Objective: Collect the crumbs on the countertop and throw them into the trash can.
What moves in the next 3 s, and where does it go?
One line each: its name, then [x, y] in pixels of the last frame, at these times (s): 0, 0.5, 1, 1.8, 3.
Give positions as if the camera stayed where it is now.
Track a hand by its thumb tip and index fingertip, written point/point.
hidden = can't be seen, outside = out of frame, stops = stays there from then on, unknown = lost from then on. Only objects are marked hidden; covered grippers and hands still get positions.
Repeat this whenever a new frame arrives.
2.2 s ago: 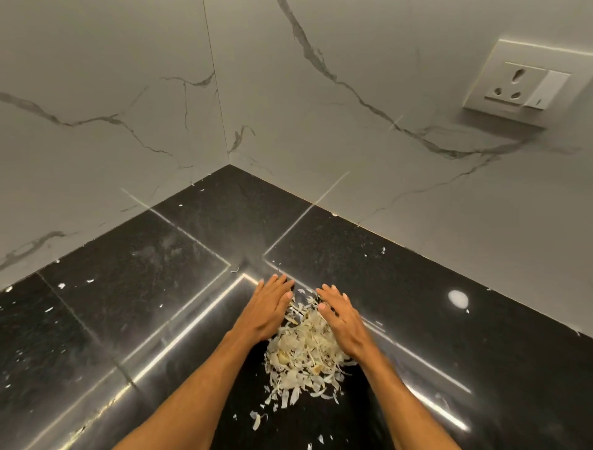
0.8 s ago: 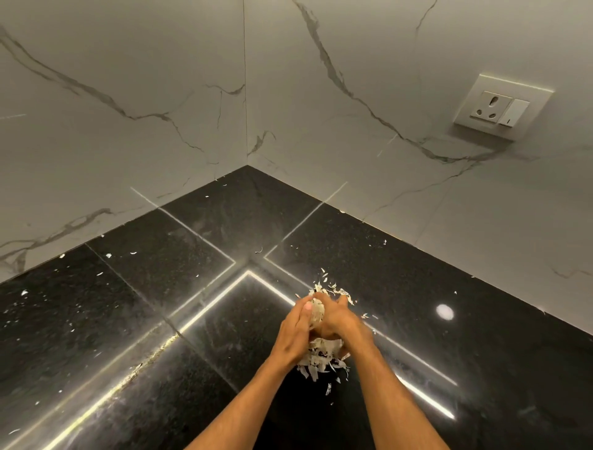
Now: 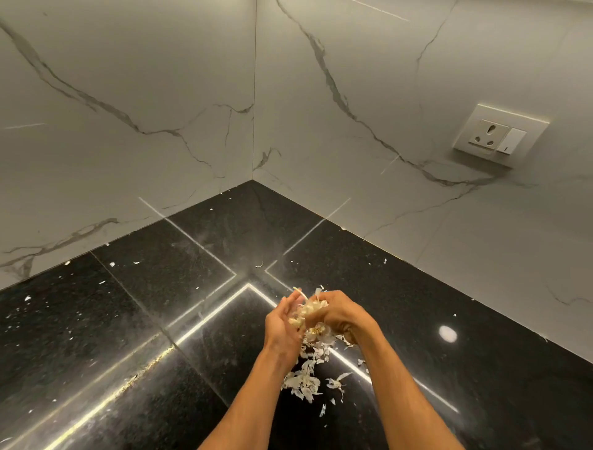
large bunch of garlic peels: [307, 315] [298, 323] [296, 310] [268, 315] [258, 334]
left hand: [287, 299]/[302, 293] [293, 305]/[309, 299] [287, 296]/[294, 285] [259, 301]/[271, 286] [250, 320]/[259, 308]
right hand: [309, 327]/[306, 317] [287, 325]/[291, 309] [335, 299]/[334, 290] [315, 312]/[326, 301] [301, 348]/[301, 342]

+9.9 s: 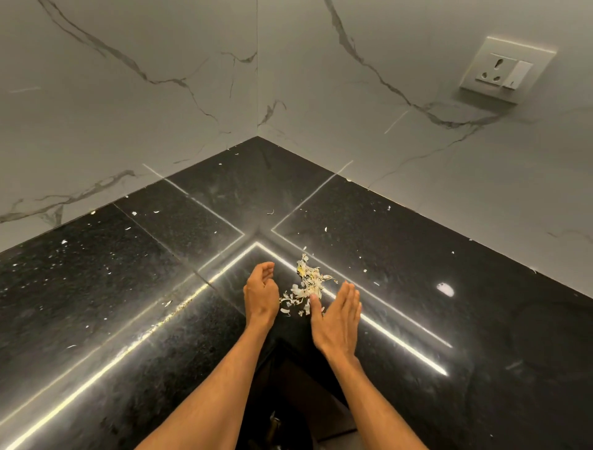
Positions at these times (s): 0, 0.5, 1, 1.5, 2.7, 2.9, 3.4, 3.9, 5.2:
small bunch of garlic peels: [307, 286] [303, 283] [294, 296] [304, 296] [284, 296] [280, 294] [263, 296] [256, 299] [270, 308]
left hand: [266, 283]/[272, 263] [259, 280]/[266, 265] [253, 278]/[257, 265] [264, 276]/[275, 266] [279, 284]/[293, 272] [275, 279]/[289, 268] [257, 282]/[272, 271] [252, 285]/[266, 275] [260, 296]/[277, 285]
right hand: [316, 294]/[350, 282] [298, 274]/[322, 254] [280, 297]/[281, 279] [301, 311]/[295, 283] [277, 288]/[277, 282] [307, 265]/[299, 263] [326, 301]/[317, 293] [284, 290]/[286, 296] [286, 304]/[286, 299]

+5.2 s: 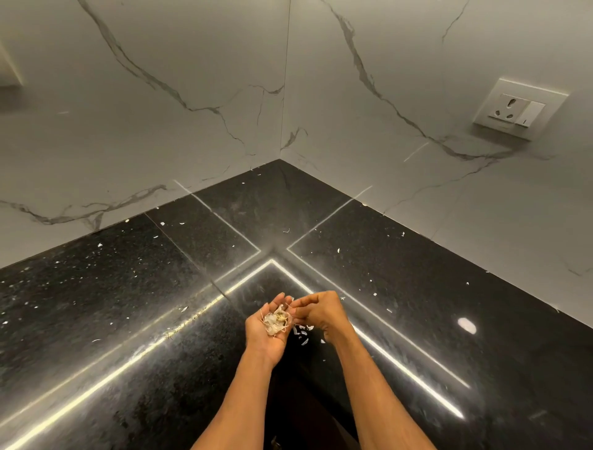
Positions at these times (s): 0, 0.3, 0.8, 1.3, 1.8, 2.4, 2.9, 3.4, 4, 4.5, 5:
small bunch of garlic peels: [276, 321] [278, 315] [266, 307] [243, 318] [259, 324] [256, 333] [259, 342] [279, 335] [260, 325] [265, 334] [265, 336]
left hand: [268, 308]/[285, 298] [274, 300]/[289, 294] [260, 294]/[275, 284] [238, 304]/[253, 293] [254, 311]/[269, 299] [249, 319]/[264, 307] [253, 327]/[270, 317] [276, 320]/[292, 311] [256, 312]/[272, 303] [261, 322]/[278, 313] [261, 323]/[277, 314]
right hand: [292, 317]/[292, 312] [276, 309]/[279, 299] [332, 319]/[320, 314] [308, 311]/[292, 315] [299, 343]/[298, 309] [296, 318]/[291, 319] [309, 343]/[299, 340] [293, 305]/[289, 304] [302, 325]/[290, 318] [301, 338]/[308, 313] [325, 327]/[321, 329]

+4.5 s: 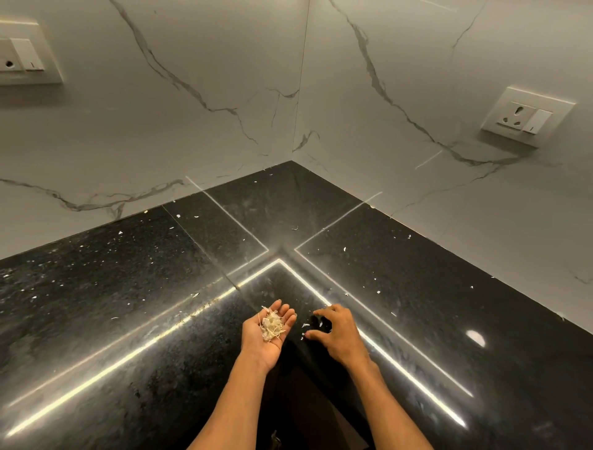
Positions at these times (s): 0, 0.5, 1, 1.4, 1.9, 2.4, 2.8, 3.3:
small bunch of garlic peels: [271, 325] [271, 326] [274, 327] [277, 326] [283, 333] [275, 349] [278, 384] [279, 434]
left hand: [268, 313]/[284, 305] [268, 314]/[283, 306] [272, 314]/[287, 306] [275, 313]/[291, 306] [282, 319]/[298, 312] [273, 334]/[290, 326] [278, 364]/[293, 358] [272, 416]/[287, 407]
right hand: [305, 331]/[313, 308] [329, 322]/[325, 324] [341, 327]/[334, 318] [329, 327]/[327, 321] [327, 328]/[325, 335] [301, 345]/[297, 347] [287, 377]/[277, 370] [303, 410]/[298, 403]

